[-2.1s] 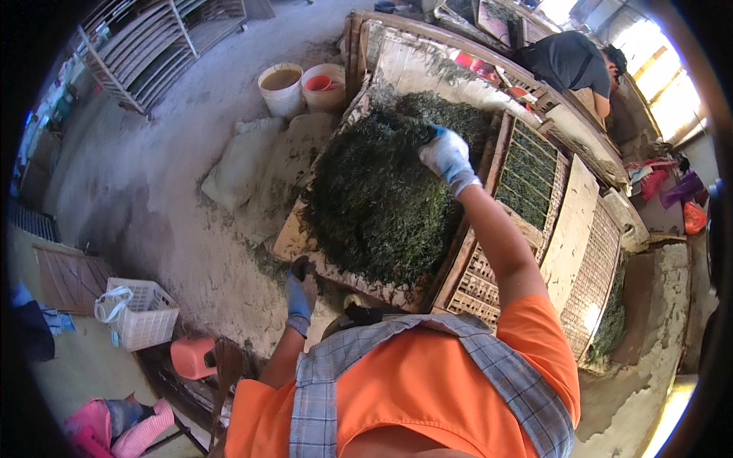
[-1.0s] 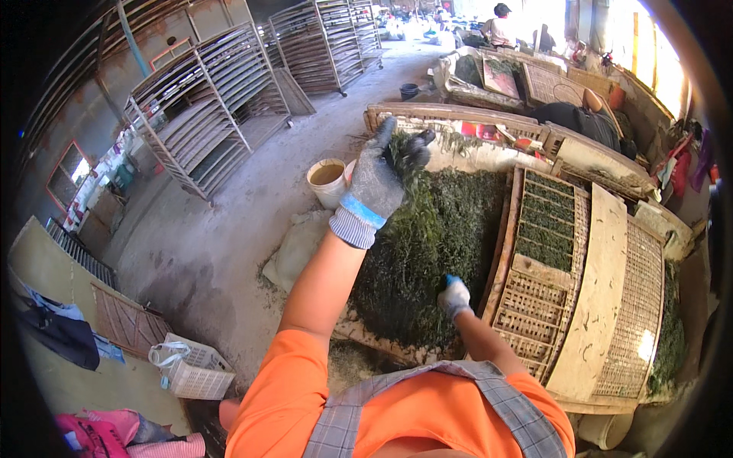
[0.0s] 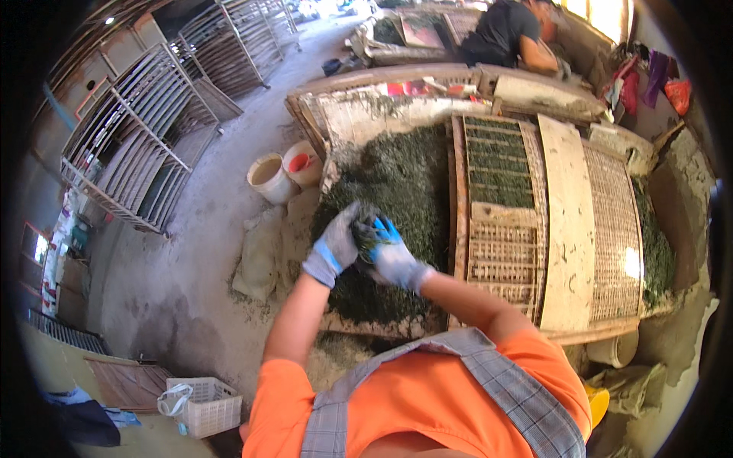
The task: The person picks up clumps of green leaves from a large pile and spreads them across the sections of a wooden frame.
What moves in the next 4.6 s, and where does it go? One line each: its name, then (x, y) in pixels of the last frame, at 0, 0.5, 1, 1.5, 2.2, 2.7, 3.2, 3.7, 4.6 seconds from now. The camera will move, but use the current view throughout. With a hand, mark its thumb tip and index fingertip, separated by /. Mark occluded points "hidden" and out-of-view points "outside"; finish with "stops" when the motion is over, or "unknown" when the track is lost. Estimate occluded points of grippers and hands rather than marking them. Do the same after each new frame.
long bunch of green leaves: (366, 232) (280, 75) (295, 129) (237, 195) (485, 259) (520, 243) (502, 239) (495, 252) (498, 272)
left hand: (356, 206)/(371, 209) (229, 0)/outside (267, 57)/(294, 52) (228, 138)/(248, 129) (469, 272)/(472, 271) (454, 251)/(456, 247) (424, 219)/(419, 222) (448, 176)/(442, 176) (436, 151)/(433, 157)
right hand: (363, 265)/(349, 234) (408, 277)/(406, 276) (318, 168)/(323, 153) (367, 212)/(376, 216) (516, 221)/(503, 216) (562, 238)/(561, 229) (520, 245)/(515, 238) (510, 258)/(516, 253) (513, 277)/(518, 264)

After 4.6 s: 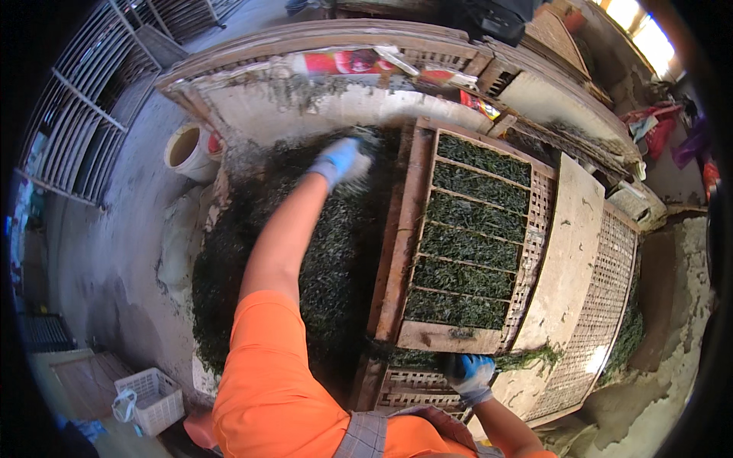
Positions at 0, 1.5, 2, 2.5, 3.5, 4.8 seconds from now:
long bunch of green leaves: (426, 360) (425, 350) (426, 361) (421, 346) (418, 349) (448, 391)
small clump of green leaves: hidden hidden hidden (313, 124) (286, 194) (493, 343)
left hand: (361, 157)/(355, 163) (324, 214)/(305, 194) (336, 176)/(354, 153) (321, 149)/(326, 133) (303, 209)/(307, 194) (427, 363)/(483, 326)
right hand: (444, 369)/(455, 355) (444, 360)/(454, 350) (446, 363)/(454, 356) (444, 357)/(453, 347) (440, 360)/(451, 347) (461, 366)/(451, 341)

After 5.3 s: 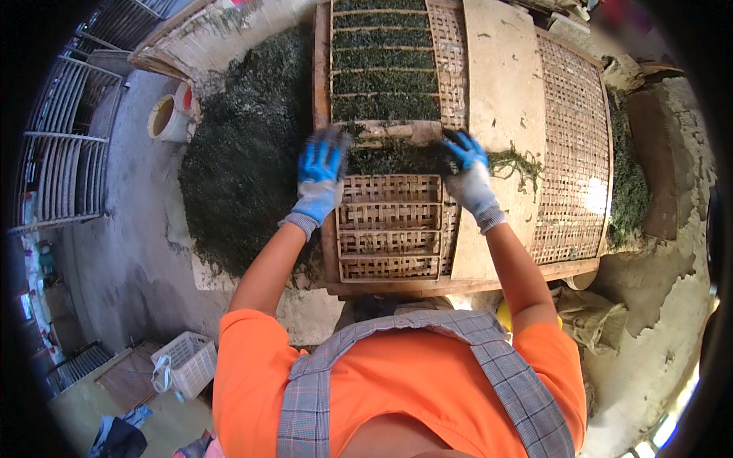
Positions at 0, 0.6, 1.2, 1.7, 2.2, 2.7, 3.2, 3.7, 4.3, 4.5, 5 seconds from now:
long bunch of green leaves: (395, 160) (367, 160) (404, 160) (393, 159) (392, 160) (410, 160) (394, 155) (380, 160) (399, 154) (386, 156) (399, 159)
left hand: (339, 154)/(332, 129) (379, 202)/(381, 172) (322, 188)/(312, 150) (311, 181)/(312, 173) (344, 138)/(342, 108) (261, 190)/(251, 183) (365, 185)/(371, 155) (440, 184)/(456, 165) (376, 173)/(385, 149) (356, 177)/(368, 153) (366, 162)/(369, 141)
right hand: (442, 161)/(435, 145) (369, 133)/(378, 104) (368, 184)/(356, 158) (355, 194)/(343, 168) (432, 157)/(430, 140) (365, 167)/(360, 156) (399, 187)/(393, 162) (386, 178)/(395, 170) (389, 189)/(398, 164) (398, 191)/(403, 167) (419, 158)/(415, 145)

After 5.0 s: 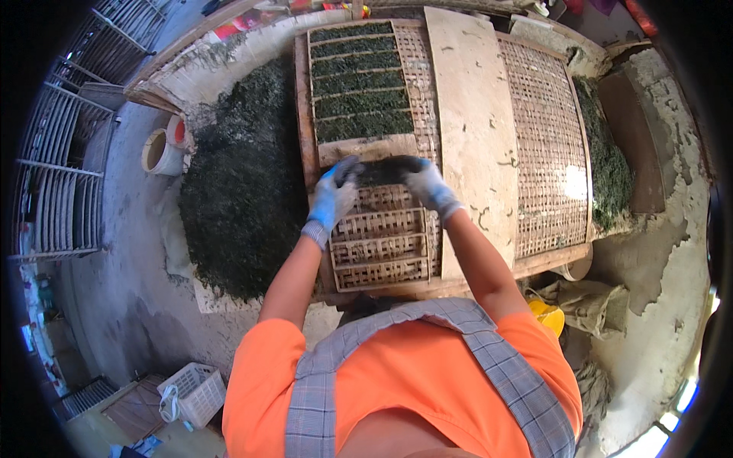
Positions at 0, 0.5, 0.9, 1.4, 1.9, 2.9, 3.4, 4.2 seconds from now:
short flat wooden slat: (366, 149) (366, 149) (366, 149) (366, 149) (350, 151) (342, 191) stops
long bunch of green leaves: (378, 173) (362, 175) (351, 176) (350, 179) (360, 175) hidden hidden hidden
long bunch of green leaves: hidden hidden hidden hidden hidden hidden (234, 202) (160, 180)
left hand: (348, 180)/(349, 160) (317, 207)/(311, 187) (256, 187)/(252, 185) (308, 196)/(296, 182) (327, 183)/(307, 163) (301, 312)/(296, 302) (224, 290)/(227, 283) (172, 205)/(193, 185)
right hand: (396, 170)/(391, 159) (383, 168)/(380, 167) (356, 177)/(348, 173) (338, 176)/(331, 169) (364, 148)/(362, 133) (280, 251)/(259, 228) (236, 207)/(228, 189) (162, 177)/(153, 172)

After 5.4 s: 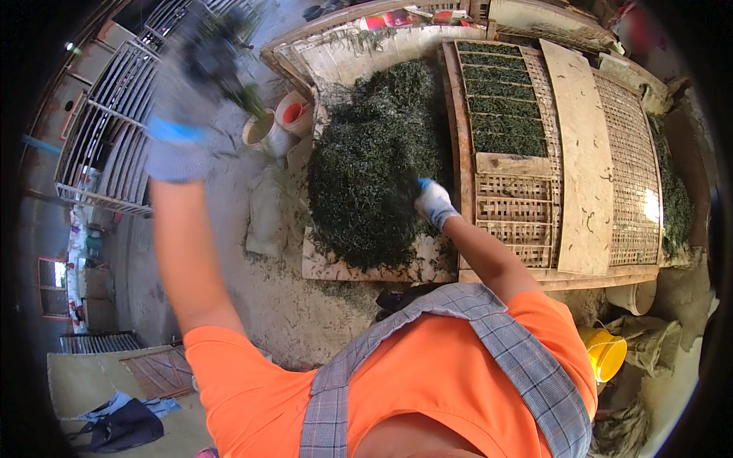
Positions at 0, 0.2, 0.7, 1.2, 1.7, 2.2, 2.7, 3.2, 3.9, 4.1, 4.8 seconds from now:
long bunch of green leaves: (235, 74) (288, 176) (330, 139) (313, 132) (244, 100) (526, 193) (504, 186) (492, 186) (490, 207) (492, 208) (505, 175)
small clump of green leaves: hidden hidden hidden hidden hidden hidden hidden hidden hidden (391, 99) (479, 50)
left hand: (194, 34)/(220, 19) (261, 123)/(277, 121) (332, 143)/(344, 132) (282, 99)/(296, 100) (213, 34)/(235, 27) (507, 209)/(505, 207) (467, 188)/(461, 191) (467, 186)/(467, 173) (382, 105)/(376, 97) (386, 102)/(380, 94) (464, 44)/(467, 27)
right hand: (415, 198)/(409, 183) (398, 171)/(386, 152) (346, 116)/(343, 102) (336, 174)/(320, 143) (406, 200)/(407, 195) (548, 175)/(537, 164) (519, 192)/(512, 185) (508, 191)/(513, 193) (509, 199)/(517, 206) (509, 206)/(515, 206) (510, 143)/(495, 129)

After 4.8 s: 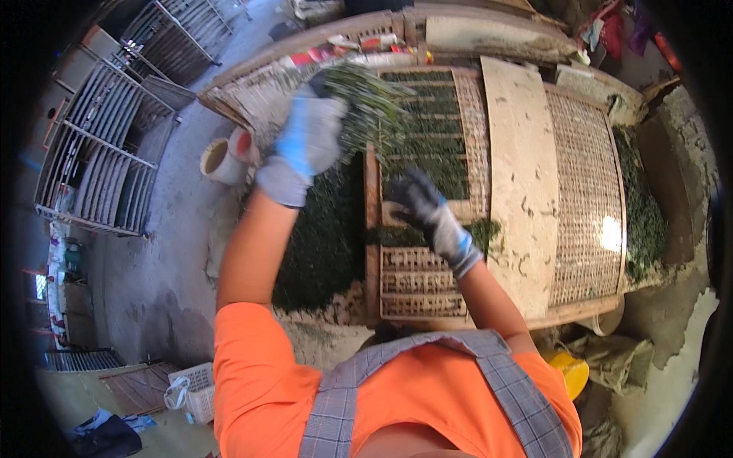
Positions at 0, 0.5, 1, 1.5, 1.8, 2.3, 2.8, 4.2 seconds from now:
long bunch of green leaves: (410, 236) (437, 238) (437, 237) (447, 237) (435, 234) (413, 235) (420, 235) (438, 235)
small clump of green leaves: (366, 105) (435, 230) hidden hidden hidden hidden hidden hidden
left hand: (346, 102)/(355, 77) (393, 243)/(405, 220) (405, 260)/(409, 240) (426, 253)/(444, 229) (423, 254)/(430, 236) (458, 246)/(467, 228) (373, 253)/(360, 236) (430, 250)/(419, 238)
right hand: (415, 203)/(409, 182) (470, 240)/(463, 224) (458, 238)/(459, 218) (444, 259)/(452, 234) (432, 259)/(447, 232) (422, 258)/(439, 250) (438, 229)/(438, 224) (390, 244)/(385, 227)

